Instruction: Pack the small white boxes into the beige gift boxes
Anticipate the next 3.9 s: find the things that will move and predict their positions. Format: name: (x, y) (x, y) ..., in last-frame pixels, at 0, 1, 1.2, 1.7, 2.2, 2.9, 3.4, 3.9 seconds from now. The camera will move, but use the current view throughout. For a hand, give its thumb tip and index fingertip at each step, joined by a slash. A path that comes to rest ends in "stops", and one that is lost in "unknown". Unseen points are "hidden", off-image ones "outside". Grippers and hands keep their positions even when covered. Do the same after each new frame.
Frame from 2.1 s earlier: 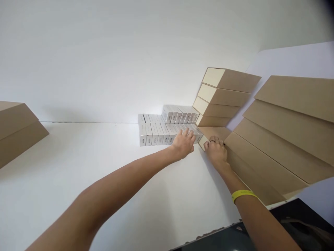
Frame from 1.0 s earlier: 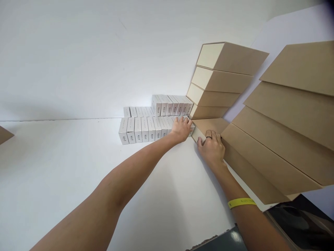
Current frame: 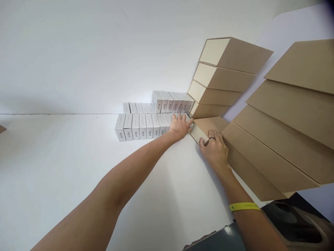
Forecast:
left hand: (191, 129)/(191, 119) (188, 127)/(189, 118) (187, 127)/(189, 119) (187, 126)/(189, 118) (187, 126)/(188, 119) (189, 127)/(190, 119) (201, 134)/(198, 126) (206, 137)/(198, 130)
right hand: (203, 138)/(208, 131) (206, 140)/(209, 132) (206, 141)/(210, 133) (207, 142)/(211, 133) (208, 143)/(212, 133) (209, 144)/(213, 134) (210, 145)/(213, 135) (208, 150)/(216, 135)

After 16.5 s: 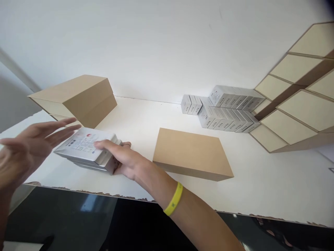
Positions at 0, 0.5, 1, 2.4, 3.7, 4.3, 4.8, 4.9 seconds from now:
beige gift box with hinged lid: (192, 153) (192, 153) (190, 154) (197, 164) (190, 181) (187, 161) (198, 162) (198, 162)
small white box: hidden (87, 141) (87, 141) (87, 141) (87, 141) (87, 141) (96, 139) (103, 139)
small white box: hidden (93, 153) (93, 153) (93, 153) (93, 153) (93, 153) (102, 150) (111, 151)

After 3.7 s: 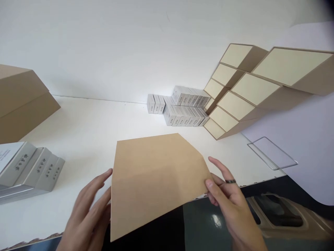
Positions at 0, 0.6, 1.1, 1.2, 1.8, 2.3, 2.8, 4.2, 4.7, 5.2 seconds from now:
beige gift box with hinged lid: (157, 181) (156, 160) (165, 159) (165, 159) (165, 159) (165, 159) (165, 159) (165, 159) (165, 159) (153, 158)
small white box: (11, 162) (11, 162) outside (13, 160) (130, 143) (129, 167) (132, 162) (142, 163) (154, 152) (131, 170)
small white box: (26, 174) (26, 174) (17, 177) (34, 174) (157, 159) (158, 169) (160, 168) (158, 167) (173, 153) (169, 154)
left hand: (106, 207)/(121, 187) (98, 213)/(97, 188) outside/(25, 137) unknown
right hand: (206, 179)/(206, 160) (166, 98)/(162, 104) unknown

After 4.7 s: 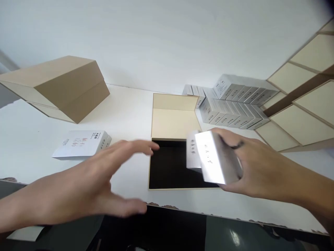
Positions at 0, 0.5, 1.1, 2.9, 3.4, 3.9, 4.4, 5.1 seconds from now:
small white box: (194, 151) (167, 163) hidden hidden hidden hidden hidden hidden
small white box: (219, 158) (210, 157) (167, 162) (167, 162) (167, 162) (162, 168) (170, 169) (170, 169)
small white box: (81, 144) (81, 144) (81, 144) (210, 157) (301, 163) (202, 171) (200, 172) (199, 171)
small white box: (86, 155) (86, 155) (86, 155) (198, 168) (204, 175) hidden hidden hidden
left hand: (133, 204)/(148, 146) (157, 197)/(157, 145) (157, 191)/(155, 144) (197, 183)/(205, 122) (224, 203)/(210, 167) (148, 207)/(154, 170) (170, 195)/(175, 168) (165, 188)/(174, 166)
right hand: (212, 171)/(207, 139) (204, 174)/(197, 137) (185, 199)/(179, 135) (202, 175)/(241, 118) (288, 178)/outside (203, 200)/(192, 163) (200, 199)/(195, 171) (197, 193)/(187, 171)

